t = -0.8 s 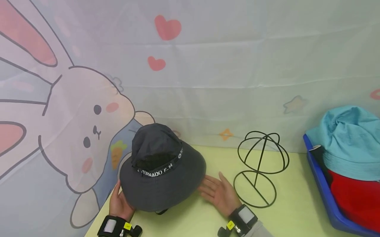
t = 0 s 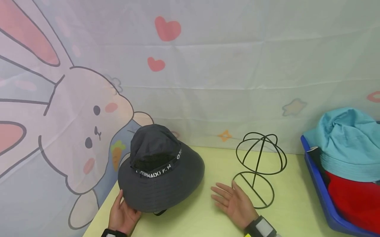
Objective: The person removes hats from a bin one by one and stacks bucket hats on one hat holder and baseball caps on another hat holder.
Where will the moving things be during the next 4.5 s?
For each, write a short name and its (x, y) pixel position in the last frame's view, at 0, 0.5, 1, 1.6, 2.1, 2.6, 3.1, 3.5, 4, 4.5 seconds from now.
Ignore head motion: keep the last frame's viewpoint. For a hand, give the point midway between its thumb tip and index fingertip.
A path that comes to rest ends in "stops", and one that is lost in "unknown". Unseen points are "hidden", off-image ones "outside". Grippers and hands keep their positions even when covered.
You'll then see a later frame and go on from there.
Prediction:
left hand: (138, 182) (136, 188) (133, 200) (142, 207) (161, 197) (178, 194) (193, 185) (203, 184) (216, 182) (220, 180)
right hand: (228, 178) (233, 183) (240, 185) (246, 192) (262, 200) (282, 197) (297, 191) (307, 186) (320, 172) (328, 158)

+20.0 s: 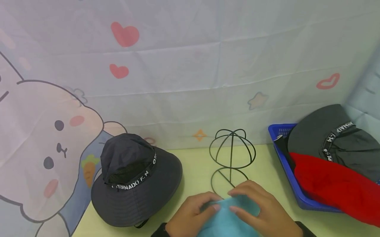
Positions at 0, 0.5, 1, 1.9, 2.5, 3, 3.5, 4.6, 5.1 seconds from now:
light blue bucket hat: (227, 221) (227, 221) (225, 217) (219, 205) (213, 200) (209, 197) (210, 194) (220, 183) (226, 172)
left hand: (226, 197) (224, 196) (217, 190) (200, 173) (186, 163) (175, 158) (171, 157) (183, 157) (190, 151)
right hand: (232, 195) (233, 199) (236, 192) (246, 184) (240, 192) (243, 196) (253, 192) (255, 167) (259, 153)

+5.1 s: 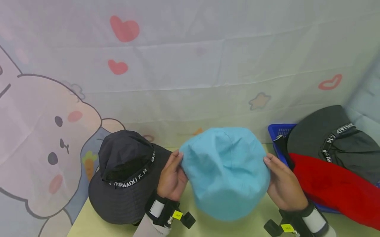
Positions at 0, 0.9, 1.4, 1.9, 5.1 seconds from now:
light blue bucket hat: (226, 172) (230, 157) (233, 155) (234, 154) (234, 162)
left hand: (189, 149) (200, 139) (204, 139) (207, 139) (208, 148)

